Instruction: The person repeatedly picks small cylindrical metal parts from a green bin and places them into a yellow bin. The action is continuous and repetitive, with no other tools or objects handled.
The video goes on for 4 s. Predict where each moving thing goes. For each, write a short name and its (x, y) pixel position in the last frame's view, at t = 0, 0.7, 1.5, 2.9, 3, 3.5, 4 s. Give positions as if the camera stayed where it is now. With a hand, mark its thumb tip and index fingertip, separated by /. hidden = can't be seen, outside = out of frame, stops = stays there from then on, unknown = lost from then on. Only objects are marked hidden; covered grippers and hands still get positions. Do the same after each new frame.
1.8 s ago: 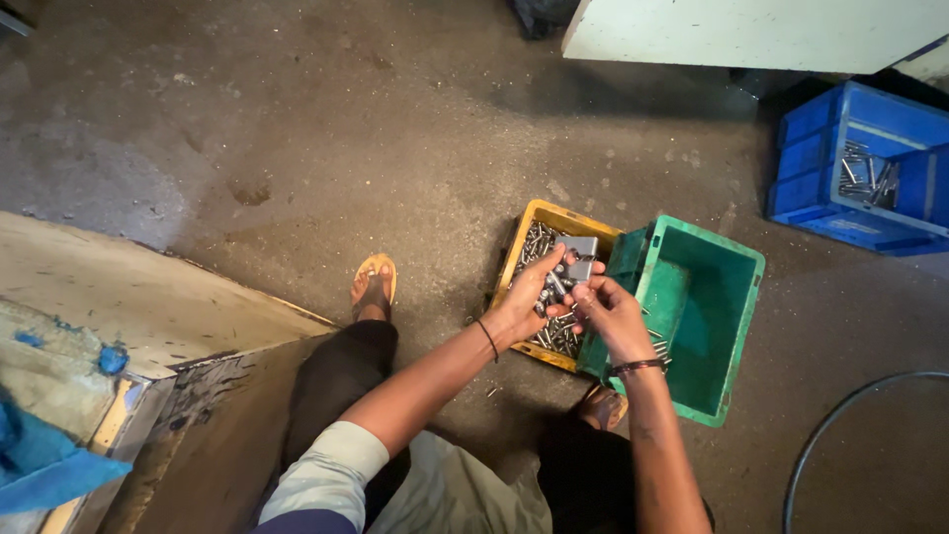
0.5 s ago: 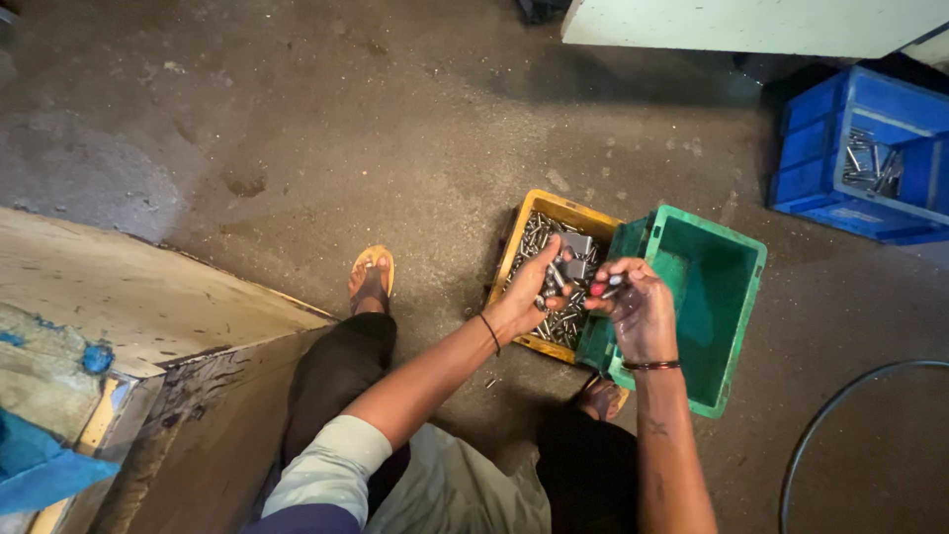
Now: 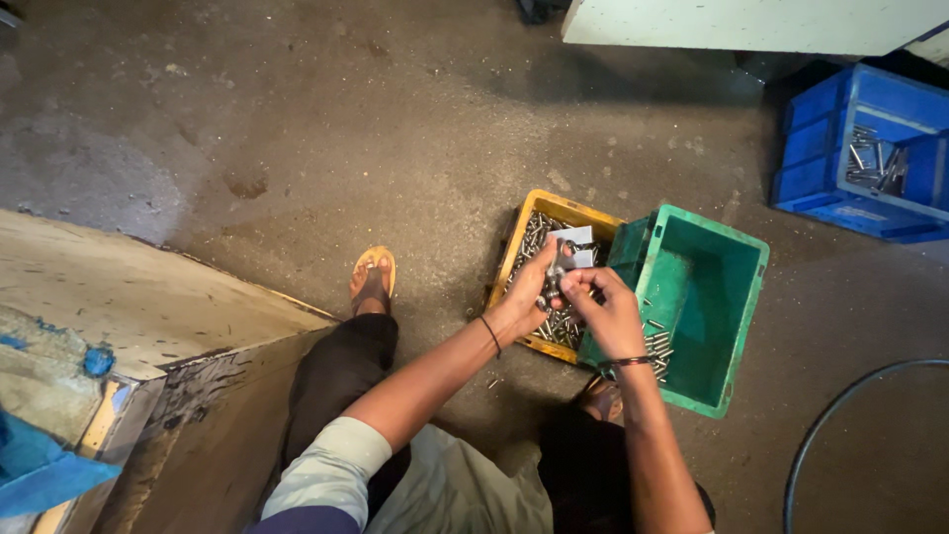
grey metal gauge block: (574, 246) (578, 260) (574, 254) (580, 262) (583, 268) (581, 263) (577, 260)
left hand: (549, 237)/(566, 255) (567, 241)/(571, 264) (556, 237)/(567, 258) (568, 241)/(572, 264) (571, 246)/(579, 268) (565, 240)/(585, 264) (564, 237)/(571, 259)
right hand: (567, 285)/(570, 280) (613, 274)/(608, 267) (608, 277)/(605, 271) (595, 278)/(596, 266) (589, 276)/(590, 265) (590, 278)/(584, 286) (613, 274)/(606, 263)

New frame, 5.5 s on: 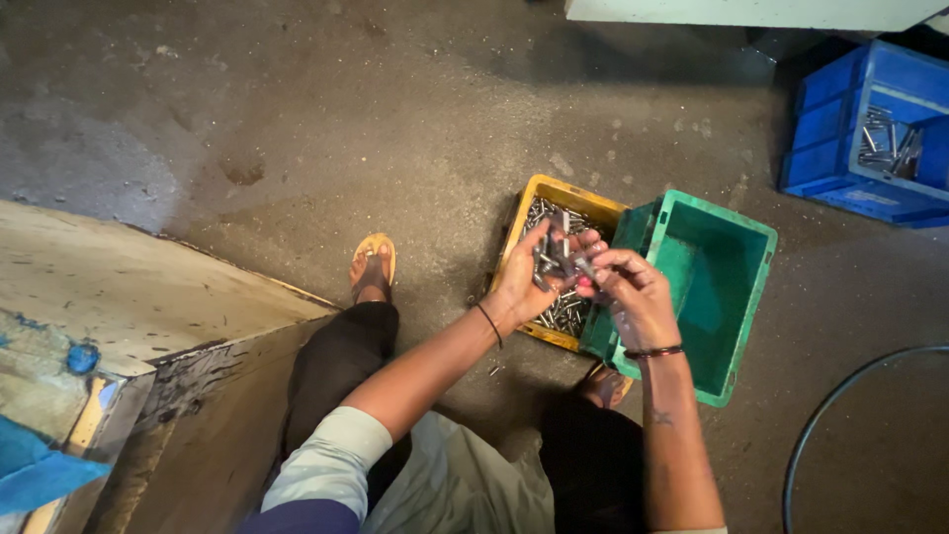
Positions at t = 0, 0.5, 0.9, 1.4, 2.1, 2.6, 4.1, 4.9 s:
grey metal gauge block: (560, 240) (577, 253) (585, 256) (575, 254) (568, 255) (579, 261) (573, 245) (569, 246)
handful of steel pins: (546, 266) (556, 274) (559, 276) (554, 274) (548, 275) (559, 286) (554, 276) (548, 283)
steel pin: (586, 267) (598, 262) (597, 265) (615, 276) hidden hidden hidden hidden
left hand: (541, 221)/(556, 239) (565, 230)/(580, 246) (570, 234)/(586, 249) (562, 228)/(580, 249) (552, 233)/(577, 253) (570, 238)/(588, 253) (559, 223)/(583, 241) (551, 226)/(585, 242)
right hand: (602, 272)/(599, 263) (619, 260)/(608, 259) (615, 261)/(605, 257) (627, 262)/(616, 261) (577, 280)/(578, 273) (595, 269)/(591, 262) (639, 254)/(615, 263) (558, 300)/(569, 276)

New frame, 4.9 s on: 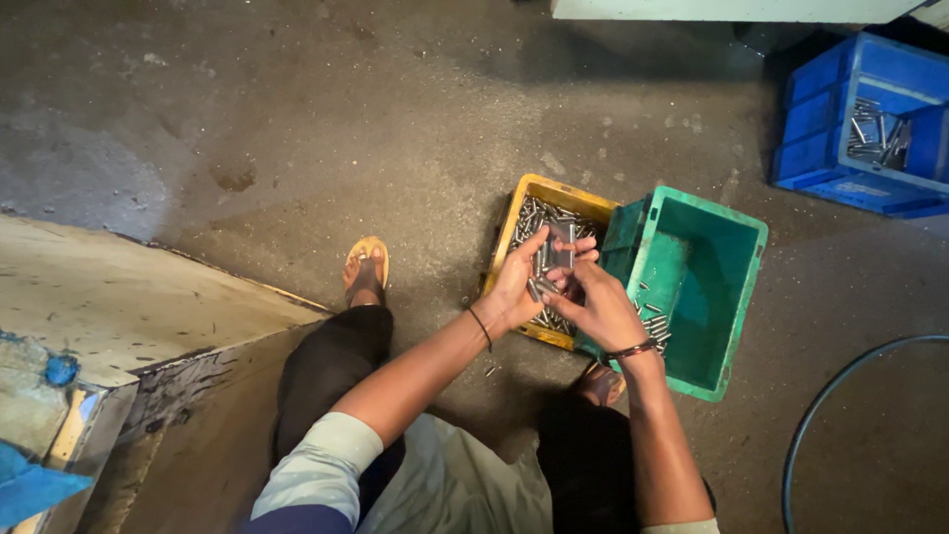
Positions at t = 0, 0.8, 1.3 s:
steel pin: hidden (554, 284) (583, 263)
right hand: (550, 300)/(560, 276) (555, 303)/(556, 281) (588, 270)/(592, 259)

